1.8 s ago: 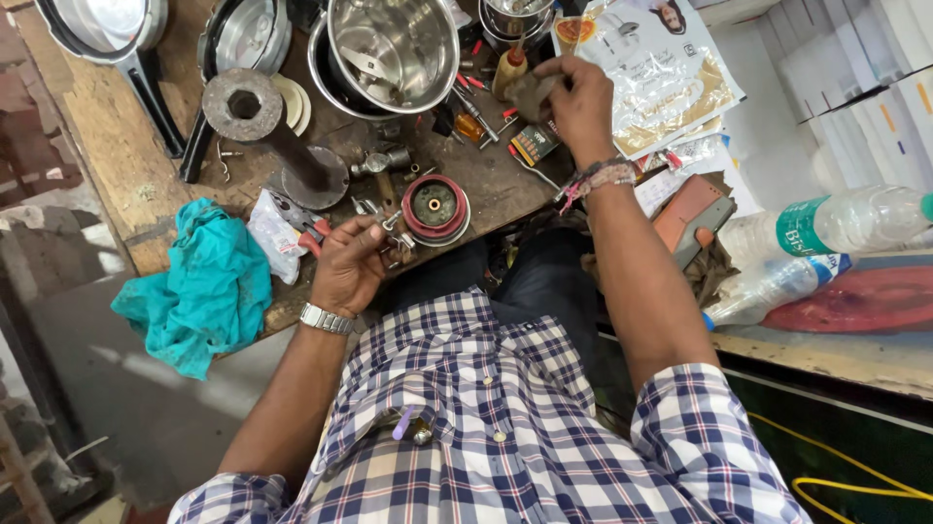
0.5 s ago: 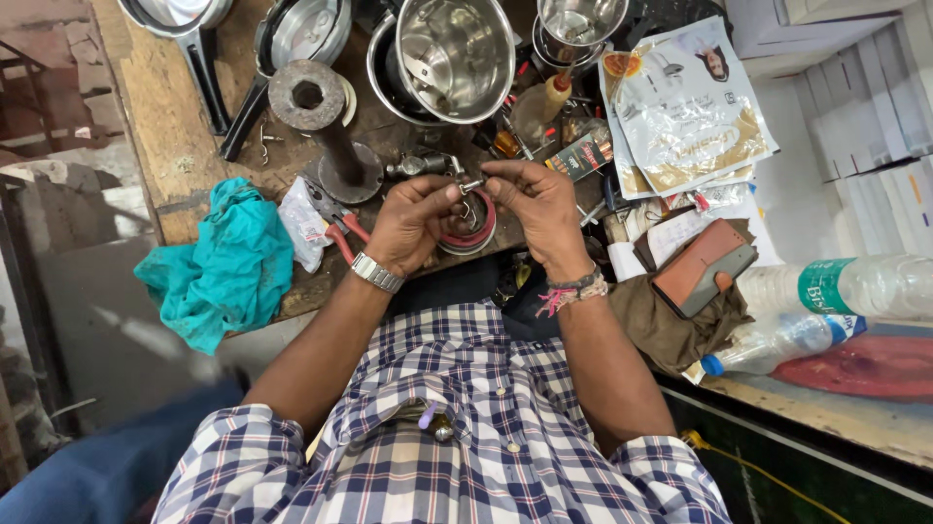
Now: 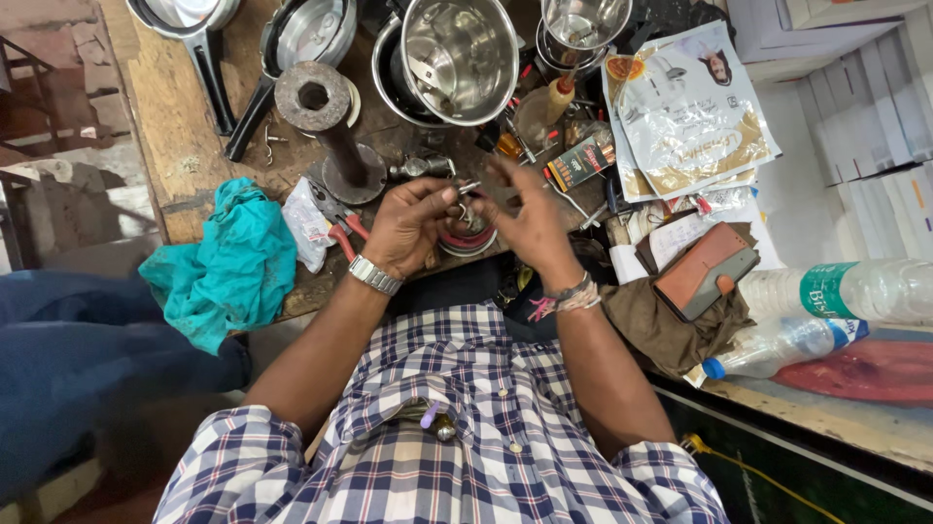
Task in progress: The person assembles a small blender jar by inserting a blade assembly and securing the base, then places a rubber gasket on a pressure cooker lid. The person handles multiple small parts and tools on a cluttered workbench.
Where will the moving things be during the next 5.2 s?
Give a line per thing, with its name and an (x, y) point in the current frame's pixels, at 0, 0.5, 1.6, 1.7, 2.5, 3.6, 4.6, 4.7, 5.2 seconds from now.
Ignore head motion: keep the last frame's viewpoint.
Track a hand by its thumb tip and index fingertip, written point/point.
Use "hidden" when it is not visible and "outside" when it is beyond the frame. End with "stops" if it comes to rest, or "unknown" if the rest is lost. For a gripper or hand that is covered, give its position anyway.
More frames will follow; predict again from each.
small steel blender jar with red base: (466, 229) (484, 201) (470, 207) (463, 209) (485, 204) (450, 191) (421, 219) (431, 230) (434, 210)
left hand: (448, 192)/(455, 189) (431, 181)/(441, 175) (455, 225)/(464, 210) (449, 215)/(460, 209) (462, 225)/(473, 196) (425, 167)/(465, 160) (447, 213)/(464, 193) (464, 248)/(479, 213) (456, 211)/(462, 174)
right hand: (472, 207)/(492, 153) (498, 196)/(514, 165) (506, 243)/(507, 178) (497, 261)/(501, 190) (513, 215)/(509, 184) (464, 241)/(475, 131) (478, 252)/(466, 189) (491, 226)/(510, 216) (518, 248)/(519, 209)

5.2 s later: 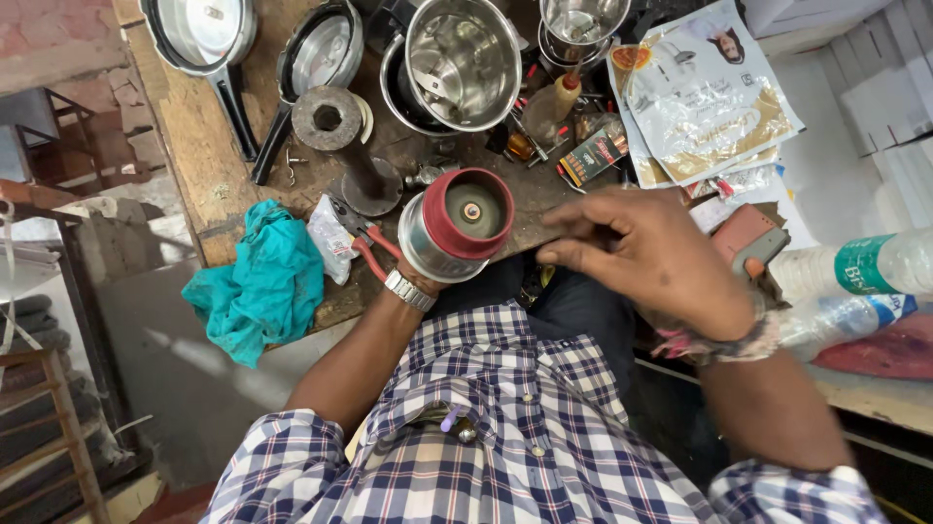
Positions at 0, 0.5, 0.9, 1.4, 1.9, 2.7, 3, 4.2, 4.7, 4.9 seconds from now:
small steel blender jar with red base: (455, 224) (459, 222) (466, 218) (516, 214) (498, 211) (498, 211) (498, 211) (498, 211) (498, 211) (486, 214)
metal blade assembly with shaft: hidden hidden hidden (450, 206) (437, 189) (470, 162) (482, 145) (455, 165) (429, 172) (433, 179)
small yellowish oil bottle with red cap: (561, 99) (561, 99) (561, 99) (561, 99) (561, 99) (561, 122) (542, 108) (571, 140) (546, 173) (546, 173)
left hand: (477, 223)/(480, 184) (441, 191)/(474, 180) (452, 193)/(483, 177) (432, 209)/(443, 197) (426, 194)/(432, 182) (461, 164)/(466, 151) (469, 144)/(477, 138) (440, 159)/(447, 156) (411, 174)/(418, 174) (417, 187)/(431, 174)
right hand: (544, 259)/(542, 219) (469, 263)/(511, 144) (474, 245)/(543, 133) (508, 224)/(559, 168) (564, 109)/(590, 81) (597, 130)/(576, 94) (572, 111)/(557, 89) (556, 158)/(575, 122) (501, 210)/(525, 180) (475, 224)/(489, 177)

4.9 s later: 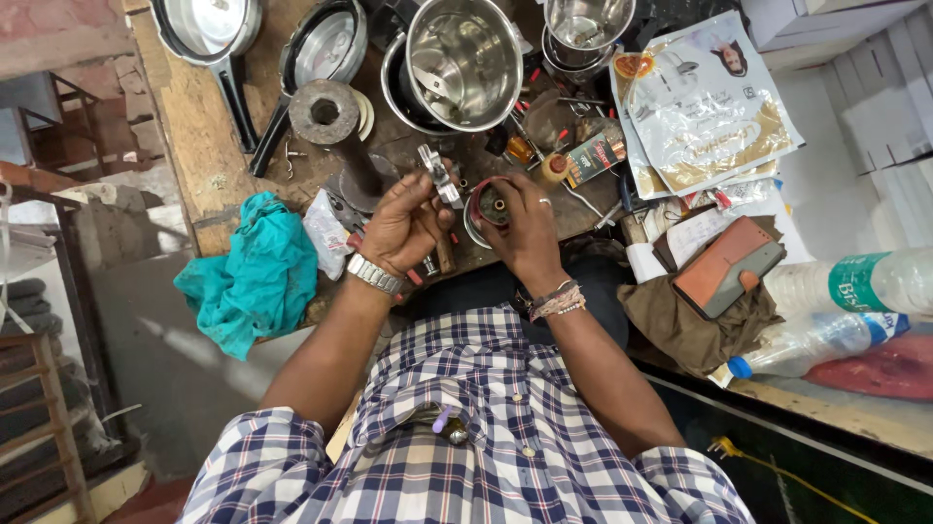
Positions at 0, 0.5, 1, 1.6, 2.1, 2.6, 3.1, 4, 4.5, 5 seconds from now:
small steel blender jar with red base: (493, 211) (525, 203) (500, 200) (489, 202) (464, 228) (442, 231) (432, 245) (412, 246) (406, 252) (400, 257)
metal blade assembly with shaft: (439, 175) (492, 204) (506, 198) (499, 199) hidden hidden hidden hidden hidden hidden
white and gold plastic packets: (704, 103) (704, 103) (704, 103) (704, 103) (704, 103) (704, 103) (704, 103) (709, 128) (699, 126) (687, 126)
left hand: (422, 183)/(437, 170) (483, 212)/(479, 194) (501, 209)/(493, 195) (491, 209)/(479, 200) (449, 234)/(454, 215) (448, 226)/(462, 211) (401, 217)/(442, 211) (349, 229)/(416, 206) (340, 236)/(410, 212) (330, 242)/(406, 215)
right hand: (480, 223)/(495, 175) (559, 204)/(529, 198) (536, 202)/(508, 198) (529, 201)/(507, 202) (503, 252)/(498, 197) (491, 266)/(475, 218) (654, 205)/(663, 217) (735, 162)/(758, 142) (768, 139)/(760, 140) (715, 155)/(738, 138)

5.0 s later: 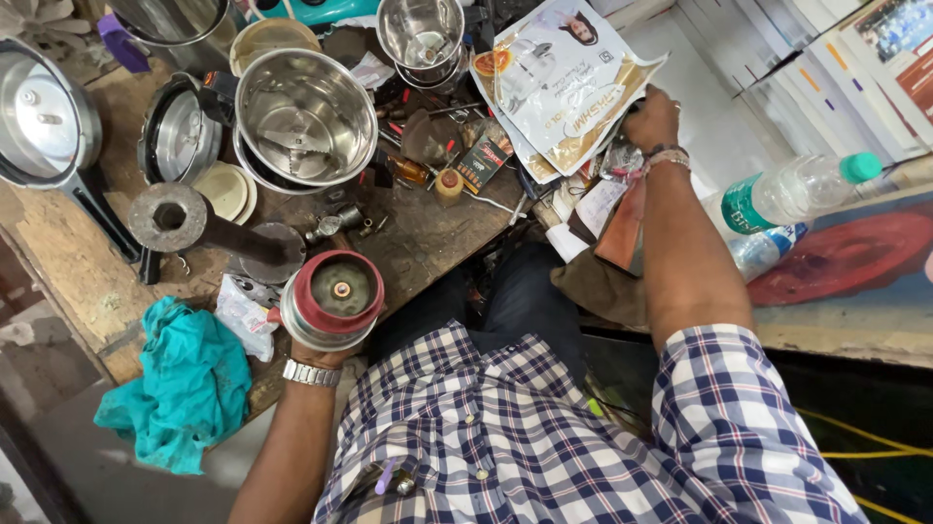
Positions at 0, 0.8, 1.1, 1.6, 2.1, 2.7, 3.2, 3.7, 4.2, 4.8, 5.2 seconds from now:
small steel blender jar with red base: (332, 300) (348, 283) (361, 273) (374, 270) (353, 279) (351, 276) (355, 273) (352, 273) (373, 256) (388, 250) (393, 250)
white and gold plastic packets: (563, 84) (543, 101) stops
small dark box of washers: hidden (684, 91) (441, 232) (402, 248) (389, 256) stops
dark translucent box lid: hidden (700, 79) (463, 218) (429, 230) (471, 216) hidden hidden hidden hidden hidden hidden
small metal washer: hidden hidden hidden hidden hidden hidden hidden hidden (386, 236) (395, 236) (408, 233)
left hand: (262, 306)/(334, 253) (263, 306)/(338, 239) (343, 248)/(366, 231) (354, 246)/(381, 225) (289, 279)/(346, 240) (286, 276)/(340, 234) (332, 249)/(359, 232) (310, 259)/(351, 236) (361, 236)/(384, 220) (374, 230)/(402, 216) (373, 233)/(400, 214)
right hand: (613, 100)/(628, 77) (702, 105)/(725, 80) (474, 252)/(494, 230) (418, 254)/(425, 220) (475, 230)/(478, 215) (439, 248)/(441, 249) (437, 248)/(438, 247) (440, 244)/(447, 236) (397, 237)/(397, 224) (413, 238)/(401, 227) (415, 229)/(407, 211)

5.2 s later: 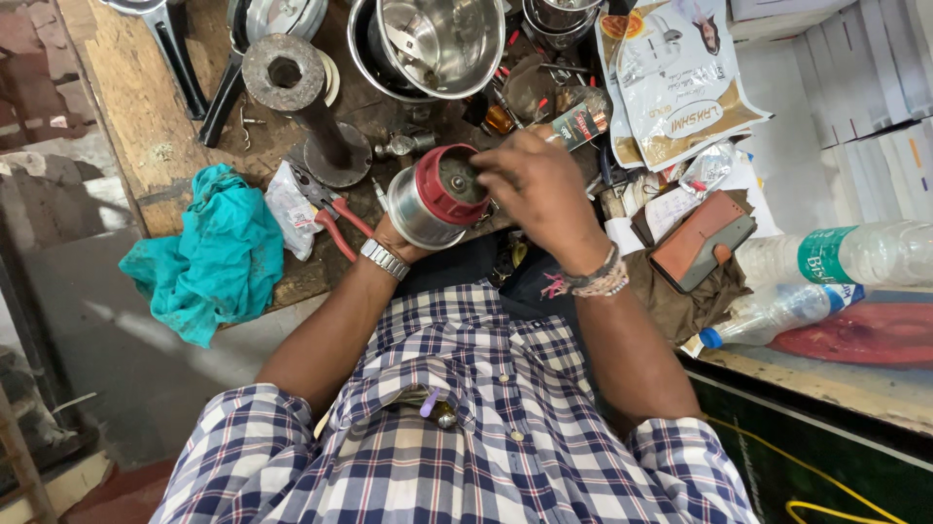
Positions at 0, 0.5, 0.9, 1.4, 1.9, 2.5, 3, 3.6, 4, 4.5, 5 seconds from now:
small steel blender jar with red base: (437, 195) (412, 197) (390, 200) (394, 203) (397, 202) (395, 202) (412, 207) (430, 205) (427, 201) (366, 205) (314, 218)
small metal washer: (458, 183) (427, 179) (400, 185) (406, 188) (409, 188) (408, 188) (429, 194) hidden hidden hidden hidden
small metal washer: hidden hidden hidden hidden hidden hidden (465, 184) (455, 186) (445, 188) (376, 191) (321, 204)
left hand: (425, 172)/(455, 162) (395, 172)/(427, 160) (374, 178)/(402, 164) (378, 178)/(408, 165) (378, 178)/(408, 167) (383, 178)/(406, 166) (402, 184)/(427, 170) (426, 181)/(451, 170) (413, 177)/(439, 163) (353, 185)/(383, 173) (284, 197)/(314, 179)
right hand: (482, 180)/(479, 160) (510, 199)/(506, 186) (488, 214)/(487, 207) (479, 206)/(486, 200) (471, 212)/(478, 209) (480, 204)/(476, 196) (474, 193)/(477, 180) (468, 199)/(457, 184) (530, 174)/(532, 161) (514, 191)/(540, 178) (518, 189)/(536, 173)

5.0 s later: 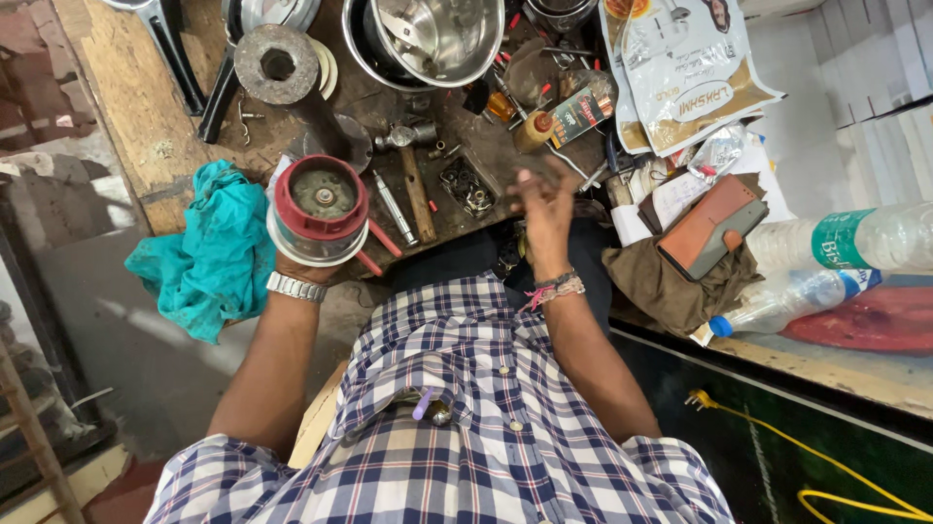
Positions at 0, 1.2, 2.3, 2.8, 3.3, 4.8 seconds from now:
small steel blender jar with red base: (318, 210) (320, 213) (385, 224) (418, 214) (424, 210) (473, 206)
small dark box of washers: (468, 186) (481, 168) (496, 152) stops
dark translucent box lid: (525, 178) (484, 163) (496, 148) stops
small metal washer: (324, 195) (329, 200) (405, 212) hidden hidden hidden
small black coupler: hidden hidden (483, 218) (453, 205) (463, 196) hidden
left hand: (287, 188)/(316, 169) (284, 187)/(322, 168) (346, 200)/(397, 190) (417, 197)/(439, 184) (423, 190)/(447, 179) (172, 238)/(140, 203)
right hand: (522, 176)/(541, 159) (472, 196)/(470, 156) (449, 209)/(449, 185) (455, 213)/(452, 195) (462, 205)/(465, 194) (516, 206)/(506, 195)

